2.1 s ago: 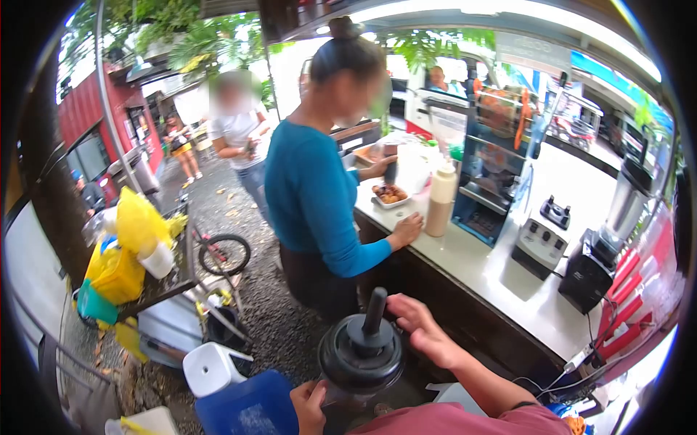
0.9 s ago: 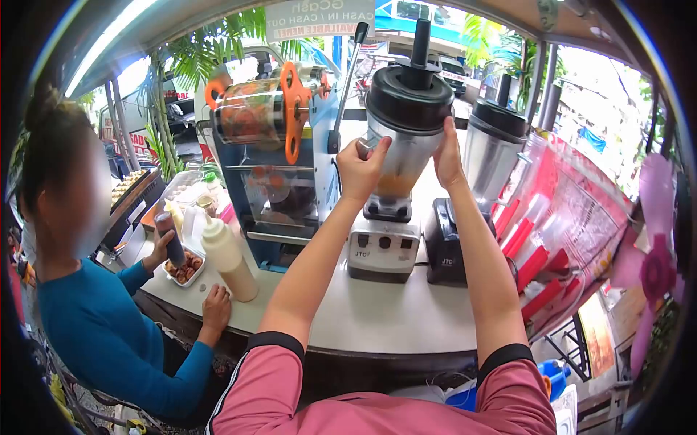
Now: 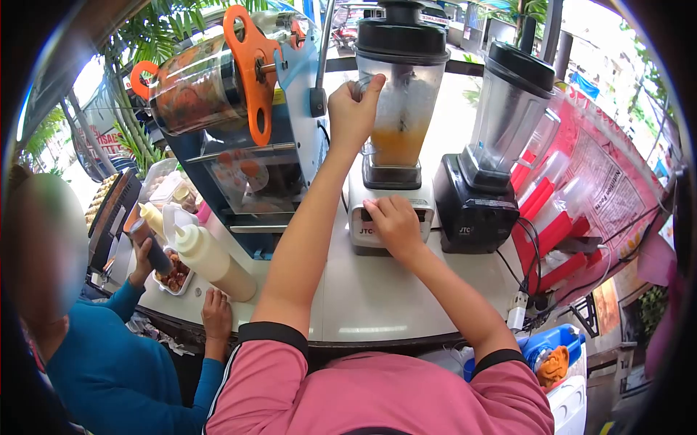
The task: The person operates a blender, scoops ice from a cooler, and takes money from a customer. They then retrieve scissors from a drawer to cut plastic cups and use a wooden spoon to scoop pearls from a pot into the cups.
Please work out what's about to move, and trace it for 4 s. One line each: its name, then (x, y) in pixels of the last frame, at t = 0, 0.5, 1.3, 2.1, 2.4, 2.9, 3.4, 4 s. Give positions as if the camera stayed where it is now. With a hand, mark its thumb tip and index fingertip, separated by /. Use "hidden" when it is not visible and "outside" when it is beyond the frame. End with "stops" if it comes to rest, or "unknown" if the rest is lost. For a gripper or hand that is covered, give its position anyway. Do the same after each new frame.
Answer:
black blender tamper: (403, 13) (389, 9) outside (399, 19) (400, 18) stops
left hand: (381, 79)/(366, 105) (369, 79)/(361, 107) (358, 102)/(366, 132) stops
right hand: (375, 217)/(370, 203) (369, 219)/(364, 203) outside outside outside outside outside outside

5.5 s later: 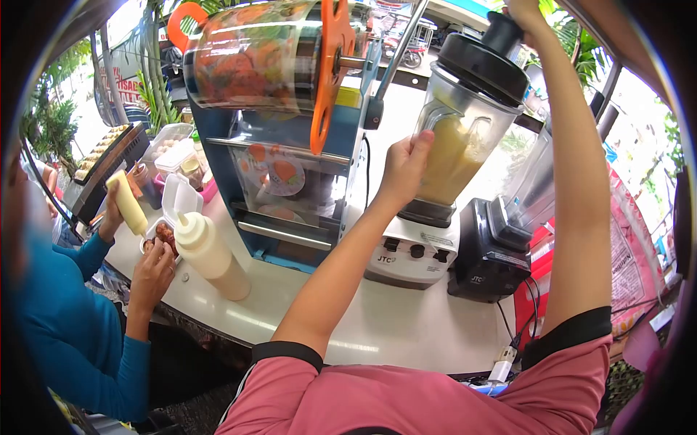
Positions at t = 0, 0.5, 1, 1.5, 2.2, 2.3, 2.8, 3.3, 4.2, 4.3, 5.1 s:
black blender tamper: (501, 33) (486, 50) (487, 46) (489, 31) (495, 52) (484, 53) (489, 49) (485, 37) (496, 53) (494, 48) (484, 54)
left hand: (427, 132)/(423, 162) (426, 130)/(424, 161) (426, 129)/(420, 162) (425, 128)/(419, 164) (427, 129)/(428, 157) (427, 131)/(427, 157) (426, 127)/(421, 162) (423, 127)/(417, 163) (423, 126)/(420, 160) (421, 124)/(420, 160) (419, 120)/(417, 155)
right hand: outside/(510, 0) (487, 12)/(492, 10) (486, 10)/(490, 6) outside (501, 4)/outside (473, 9)/(474, 0) (490, 4)/(494, 2) outside (489, 76)/(483, 44) (488, 69)/(477, 44) (476, 35)/(482, 34)

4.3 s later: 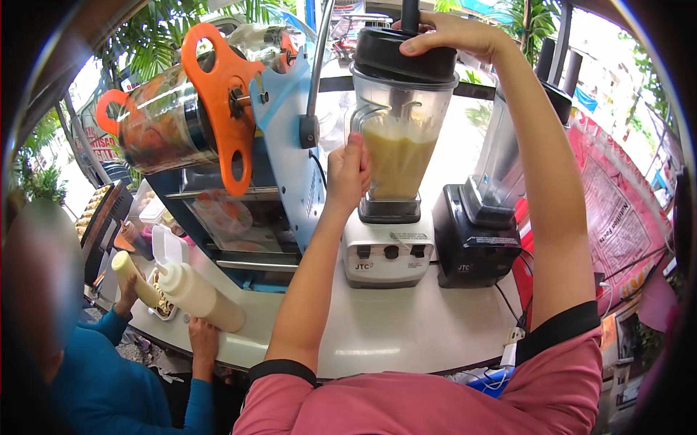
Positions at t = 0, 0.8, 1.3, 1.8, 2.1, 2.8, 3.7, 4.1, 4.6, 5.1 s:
right hand: (403, 52)/(396, 29) (386, 20)/(399, 17) outside outside outside unknown

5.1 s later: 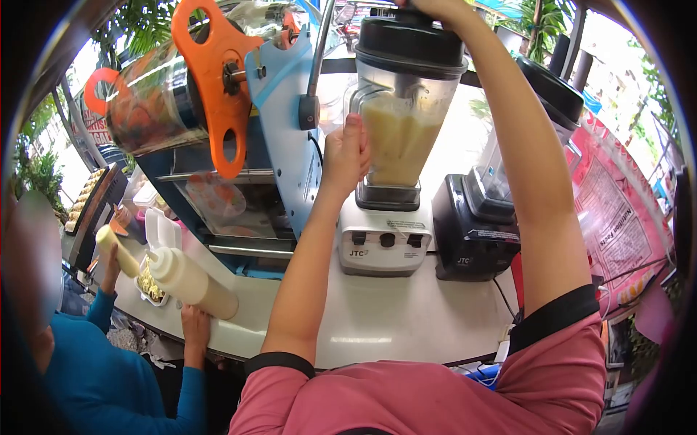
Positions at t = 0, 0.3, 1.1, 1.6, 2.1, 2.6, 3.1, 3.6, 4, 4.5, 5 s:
black blender lid: (411, 46) (412, 44) (410, 45) (412, 46) (411, 45) (414, 44) (419, 20) (406, 16) (408, 25) stops
black blender tamper: (413, 17) (414, 14) (417, 16) (416, 14) (414, 12) (417, 11) outside outside outside outside hidden
left hand: (349, 111)/(357, 150) (352, 112)/(354, 128) outside outside/(377, 2) outside/(378, 3) outside/(391, 11) outside (302, 243)/(304, 164) (344, 304)/(366, 283) (488, 423)/(483, 425) outside
right hand: outside outside (424, 40)/(440, 16) (419, 46)/(429, 23) (417, 49)/(435, 21) (418, 57)/(426, 21) (422, 20)/(427, 4) (404, 7)/outside (481, 54)/(489, 40) outside outside

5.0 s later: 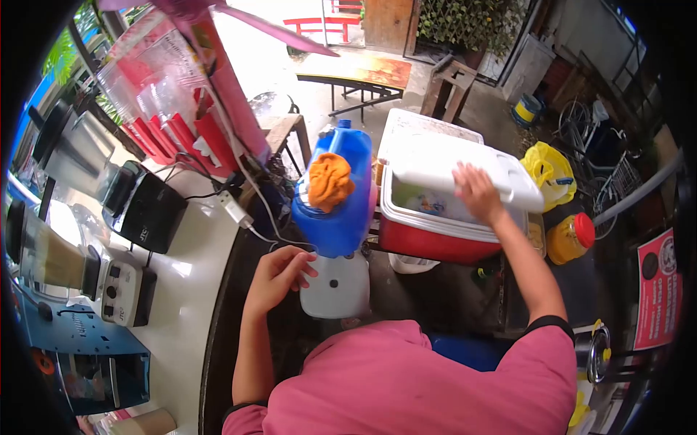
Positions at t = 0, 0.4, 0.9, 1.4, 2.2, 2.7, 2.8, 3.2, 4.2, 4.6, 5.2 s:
white hinged lid of red cooler: (466, 174) (471, 106) stops
metal ice scoop: hidden hidden (438, 228) (437, 236) (455, 200) (462, 193) (465, 191) (449, 177) hidden hidden hidden
left hand: (305, 254)/(314, 259) (331, 271)/(336, 278) (322, 344)/(323, 349) (312, 361)/(312, 366) (316, 355)/(316, 361) (314, 353)/(314, 359) (315, 351)/(315, 357) (298, 325)/(299, 325) (177, 377)/(181, 379) stops
right hand: (460, 187)/(455, 168) (461, 176)/(460, 173) (446, 222)/(446, 217) (471, 242)/(470, 237) (469, 211)/(474, 210) (477, 210)/(483, 213) (481, 210)/(487, 212) (478, 200)/(482, 206) unknown

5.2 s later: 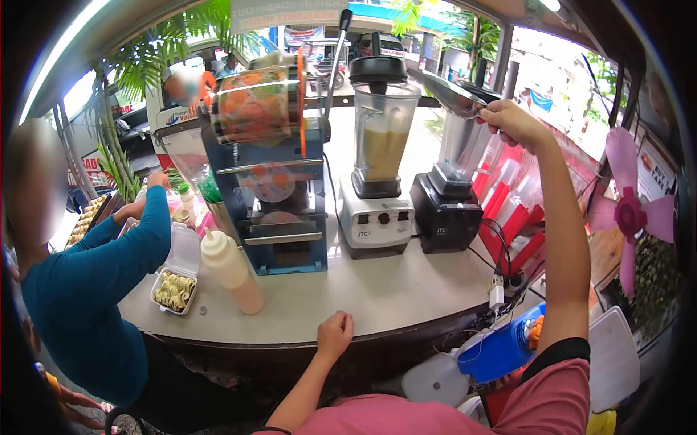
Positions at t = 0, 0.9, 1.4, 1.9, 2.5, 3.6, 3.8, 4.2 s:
black blender lid: (378, 71) (388, 70) (393, 70) (375, 73) (386, 79) (388, 81) stops
black blender tamper: (376, 52) (388, 52) (394, 53) (371, 52) (385, 56) (380, 62) stops
white hinged lid of red cooler: (612, 357) (612, 357) (606, 361) (570, 368) (578, 323) hidden hidden hidden
metal ice scoop: (446, 94) (557, 399) hidden hidden hidden hidden hidden hidden
left hand: (350, 316)/(347, 321) (384, 284)/(382, 292) (432, 75)/(391, 58) (408, 68)/(361, 46) (419, 85)/(381, 63) (411, 85)/(357, 56) stops
right hand: (482, 113)/(484, 126) (571, 404)/(572, 404) (617, 335)/(623, 335) (550, 378)/(559, 379) (504, 218)/(506, 209) (373, 29)/(377, 30) (374, 31)/(379, 31) (380, 28)/(384, 30)

